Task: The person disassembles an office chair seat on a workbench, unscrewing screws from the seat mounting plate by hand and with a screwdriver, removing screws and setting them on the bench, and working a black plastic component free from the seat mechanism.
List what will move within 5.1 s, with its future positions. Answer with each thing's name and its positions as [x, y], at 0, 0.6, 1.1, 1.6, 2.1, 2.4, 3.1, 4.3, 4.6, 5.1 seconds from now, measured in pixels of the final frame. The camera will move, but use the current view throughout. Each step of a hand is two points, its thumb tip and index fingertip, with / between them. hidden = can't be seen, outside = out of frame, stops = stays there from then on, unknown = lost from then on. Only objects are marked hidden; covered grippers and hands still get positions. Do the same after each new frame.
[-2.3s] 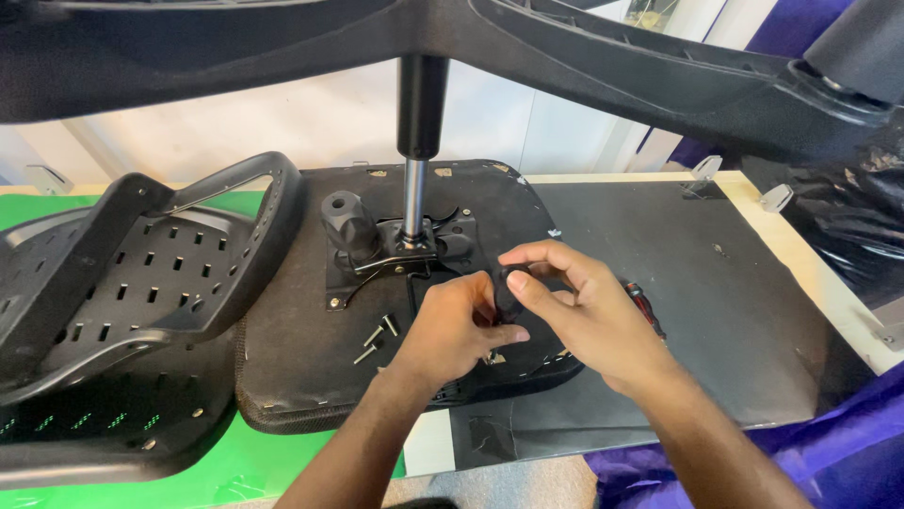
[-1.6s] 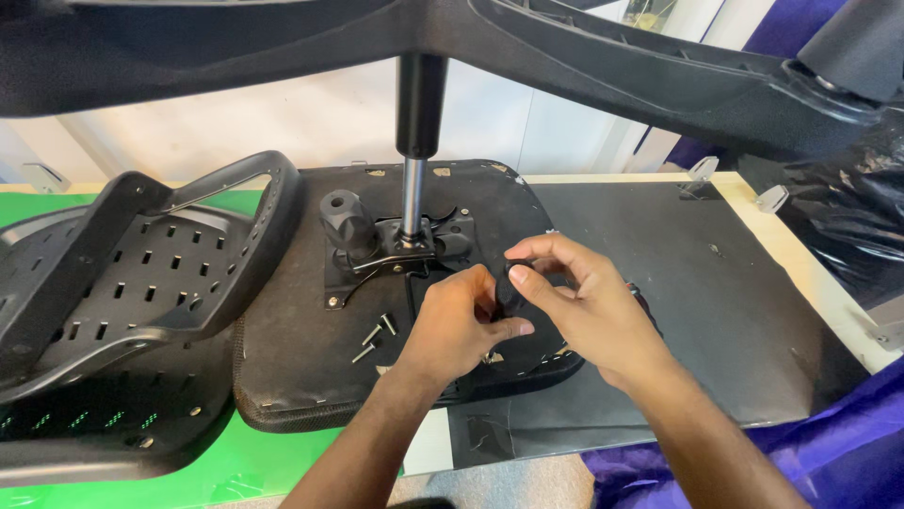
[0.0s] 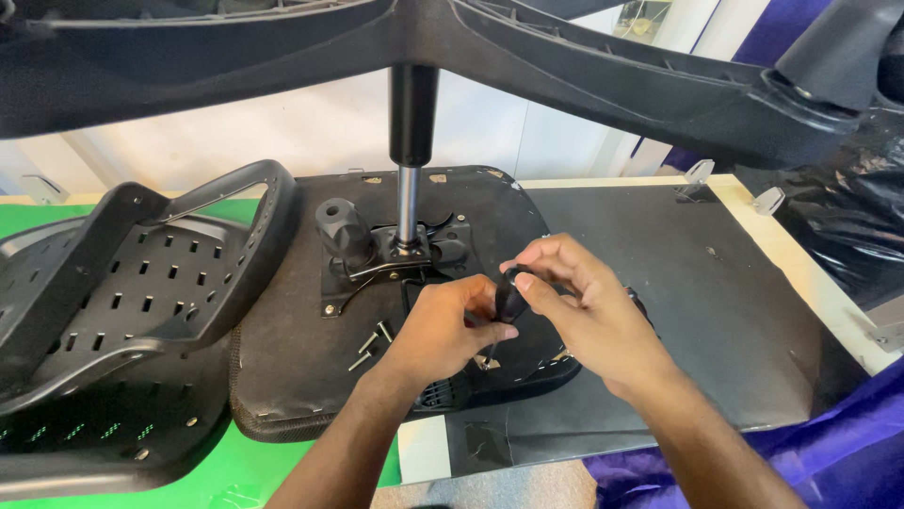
left hand: [513, 334]/[498, 318] [496, 333]/[492, 315] [500, 340]/[484, 315] [504, 351]/[476, 322] [510, 349]/[481, 330] [505, 342]/[491, 326] [507, 340]/[483, 325] [514, 338]/[499, 321] [522, 345]/[487, 318] [518, 342]/[484, 324]
right hand: [521, 278]/[517, 265] [512, 282]/[495, 252] [508, 283]/[493, 265] [503, 285]/[489, 259] [503, 283]/[489, 273] [508, 285]/[496, 258] [512, 283]/[496, 252] [512, 279]/[496, 264] [509, 276]/[490, 256] [506, 281]/[494, 266]

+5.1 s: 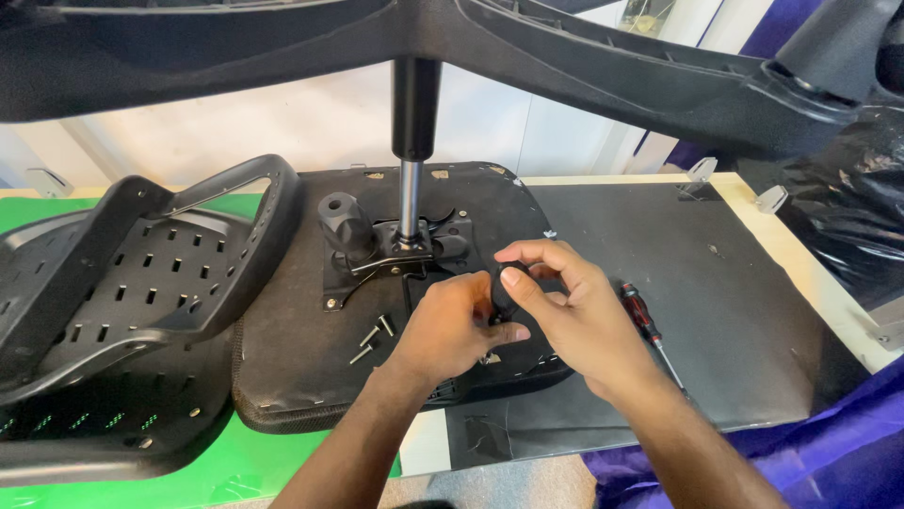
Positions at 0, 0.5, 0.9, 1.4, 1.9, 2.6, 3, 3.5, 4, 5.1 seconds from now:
left hand: [521, 339]/[487, 320] [523, 333]/[486, 324] [518, 335]/[498, 315] [523, 331]/[498, 312] [530, 340]/[502, 310] [521, 333]/[507, 311] [522, 333]/[485, 322] [526, 335]/[503, 317] [496, 379]/[494, 349] [486, 374]/[492, 367]
right hand: [510, 277]/[498, 262] [515, 273]/[509, 259] [514, 274]/[495, 253] [512, 273]/[496, 250] [517, 271]/[512, 256] [511, 270]/[506, 242] [507, 276]/[499, 252] [526, 268]/[516, 254] [533, 285]/[522, 264] [524, 286]/[521, 269]

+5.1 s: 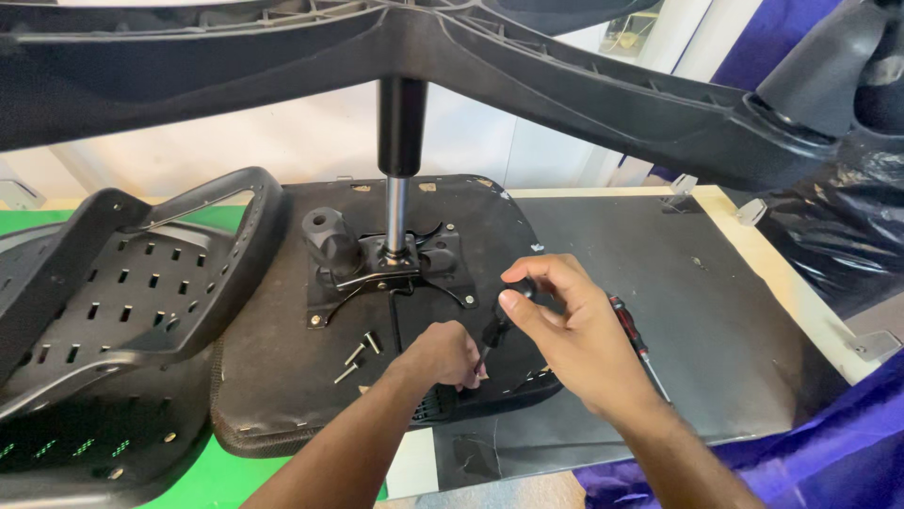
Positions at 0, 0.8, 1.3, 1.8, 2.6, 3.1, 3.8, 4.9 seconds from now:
left hand: [472, 386]/[478, 379] [475, 387]/[480, 378] [473, 385]/[480, 374] [493, 360]/[491, 339] [507, 350]/[484, 328] [507, 349]/[483, 334] [502, 350]/[484, 334] [511, 352]/[482, 327]
right hand: [510, 299]/[506, 283] [494, 300]/[492, 279] [489, 303]/[486, 278] [501, 292]/[489, 269] [489, 291]/[492, 267] [492, 288]/[493, 251] [488, 290]/[477, 255] [498, 287]/[509, 259]

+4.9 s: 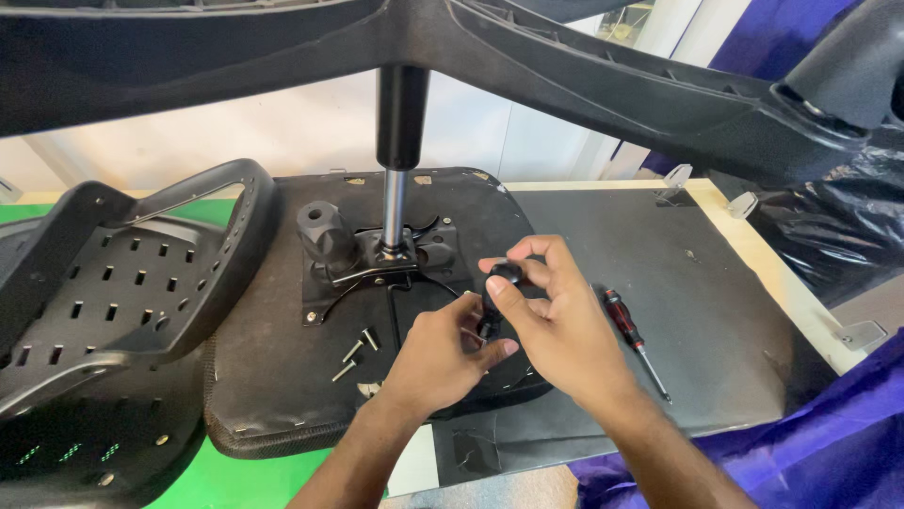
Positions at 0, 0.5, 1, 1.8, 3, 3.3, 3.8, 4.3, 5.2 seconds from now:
left hand: [514, 350]/[484, 324] [507, 344]/[481, 334] [511, 343]/[489, 319] [514, 339]/[488, 320] [477, 371]/[471, 365] [476, 381]/[476, 374] [471, 382]/[475, 372] [473, 371]/[471, 367] [469, 372]/[472, 364]
right hand: [503, 284]/[512, 255] [492, 281]/[486, 248] [487, 293]/[494, 257] [496, 285]/[480, 255] [505, 290]/[503, 252] [506, 293]/[499, 264] [509, 294]/[501, 269] [520, 294]/[520, 269] [528, 283]/[513, 259]

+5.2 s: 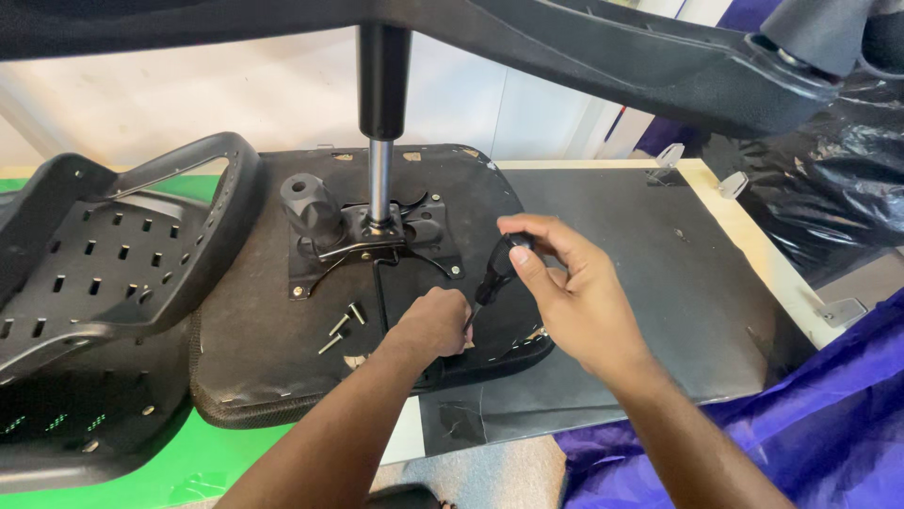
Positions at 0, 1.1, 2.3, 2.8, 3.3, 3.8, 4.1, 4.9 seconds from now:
black-handled screwdriver: [493, 280] [555, 263] [591, 284] [594, 268] [593, 268] [593, 272] [590, 273] [587, 277]
left hand: [459, 349]/[463, 341] [432, 277]/[425, 274] [568, 282]/[568, 254] [594, 291]/[589, 269] [593, 290]/[587, 261] [598, 307]/[587, 269] [591, 303]/[583, 279] [597, 304]/[586, 279]
right hand: [517, 255]/[503, 231] [580, 234]/[587, 206] [613, 262]/[620, 235] [613, 262]/[613, 235] [609, 259]/[607, 239] [611, 262]/[602, 240] [612, 261]/[599, 239] [606, 260]/[586, 240]

